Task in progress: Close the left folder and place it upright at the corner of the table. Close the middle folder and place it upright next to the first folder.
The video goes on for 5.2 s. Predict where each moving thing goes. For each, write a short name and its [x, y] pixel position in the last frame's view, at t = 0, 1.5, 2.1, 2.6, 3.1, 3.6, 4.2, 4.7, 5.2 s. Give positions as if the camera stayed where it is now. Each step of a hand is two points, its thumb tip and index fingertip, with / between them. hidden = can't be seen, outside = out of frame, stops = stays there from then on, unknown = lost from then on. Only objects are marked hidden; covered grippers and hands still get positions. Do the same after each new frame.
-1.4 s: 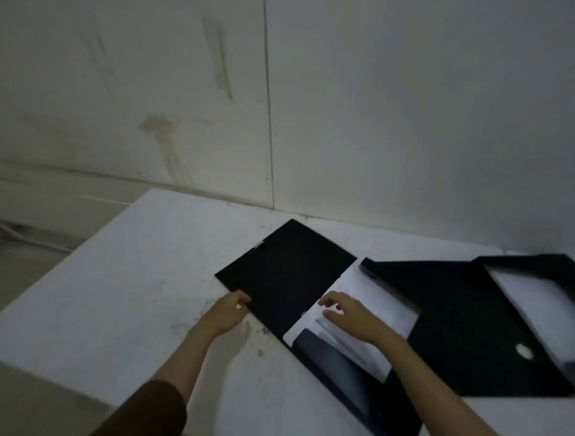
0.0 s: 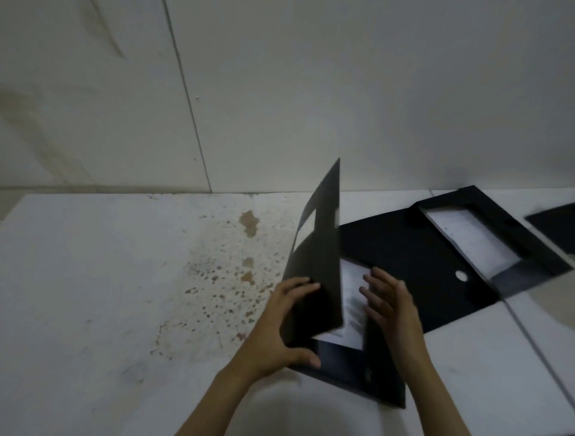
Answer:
black box folder: [340, 315] [321, 310] [183, 219] [36, 203] [40, 186] [42, 184] [31, 185] stops
left hand: [330, 356]/[323, 284] [317, 301]/[284, 304] [116, 232]/[73, 208] outside outside outside [155, 249]/[158, 242] [321, 303]/[320, 286] [346, 322]/[342, 292]
right hand: [396, 278]/[372, 269] [396, 312]/[400, 295] [233, 203]/[237, 177] outside outside outside [191, 213]/[174, 208] [388, 311]/[389, 286] [391, 340]/[406, 306]

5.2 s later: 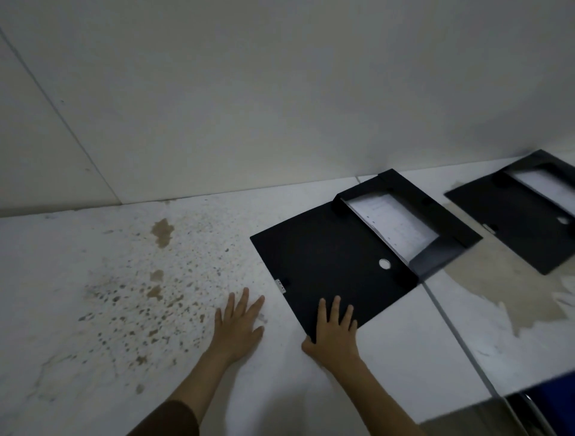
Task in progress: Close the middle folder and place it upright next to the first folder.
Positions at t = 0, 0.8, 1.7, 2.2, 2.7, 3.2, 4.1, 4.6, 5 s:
black box folder: [373, 247] [278, 268] [248, 278] [248, 278] [241, 283] [111, 262] outside outside outside
left hand: [261, 324]/[258, 292] [126, 251]/[139, 263] [256, 319]/[253, 296] [255, 308]/[237, 282] [192, 314]/[176, 304] outside outside outside outside
right hand: [307, 336]/[324, 297] [264, 295]/[269, 272] [304, 299]/[301, 278] [288, 306]/[294, 278] [271, 313]/[288, 281] [114, 292]/[124, 270] outside outside outside

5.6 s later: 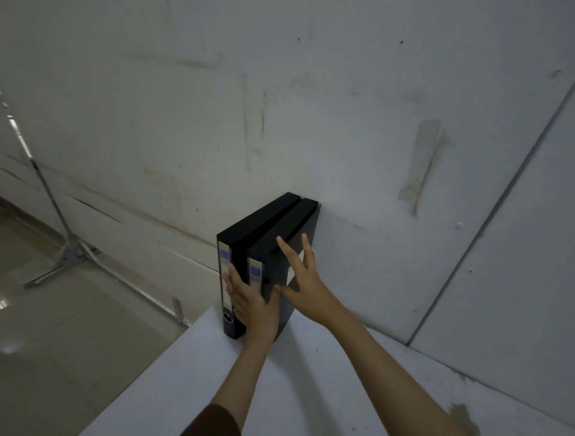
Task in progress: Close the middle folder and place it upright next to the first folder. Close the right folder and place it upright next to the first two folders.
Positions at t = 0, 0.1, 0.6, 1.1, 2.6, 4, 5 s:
left hand: [279, 288]/[231, 266] [279, 292]/[231, 267] [377, 352]/[374, 323] outside outside unknown
right hand: [281, 287]/[276, 237] [287, 294]/[281, 244] [403, 395]/[380, 344] outside unknown

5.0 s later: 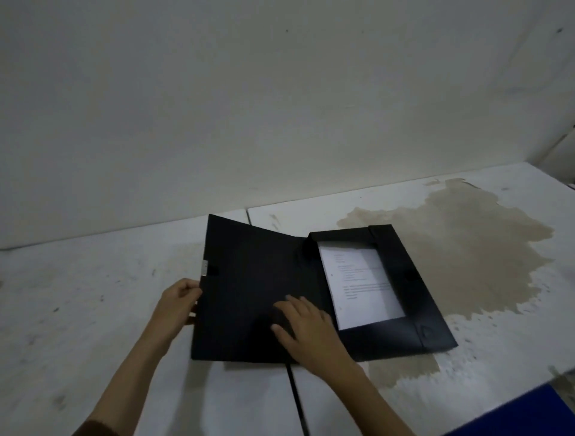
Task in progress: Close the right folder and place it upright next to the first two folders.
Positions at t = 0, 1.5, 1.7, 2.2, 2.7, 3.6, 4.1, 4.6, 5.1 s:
black box folder: [323, 292] [324, 305] [323, 308] [312, 310] [242, 329] outside outside outside outside
left hand: [201, 289]/[209, 295] [279, 355]/[287, 321] [283, 358]/[287, 322] [290, 395]/[271, 326] outside/[166, 357] outside outside outside outside
right hand: [272, 326]/[276, 301] [396, 312]/[384, 304] [380, 327]/[374, 310] [357, 338]/[368, 315] [263, 321]/[269, 330] outside outside outside outside

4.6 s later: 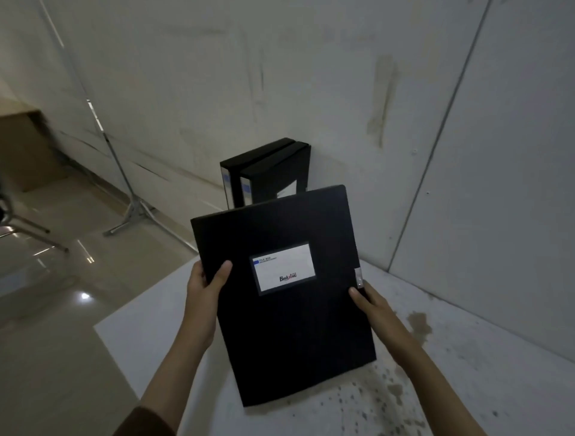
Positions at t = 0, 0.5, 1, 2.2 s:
black box folder: [286, 295] [277, 227] [293, 200] [288, 196]
left hand: [229, 262]/[226, 250] [265, 238]/[247, 227] [290, 216]/[250, 193] [280, 226]/[249, 200]
right hand: [349, 287]/[340, 276] [279, 226]/[273, 184] [289, 210]/[280, 173] [282, 215]/[285, 164]

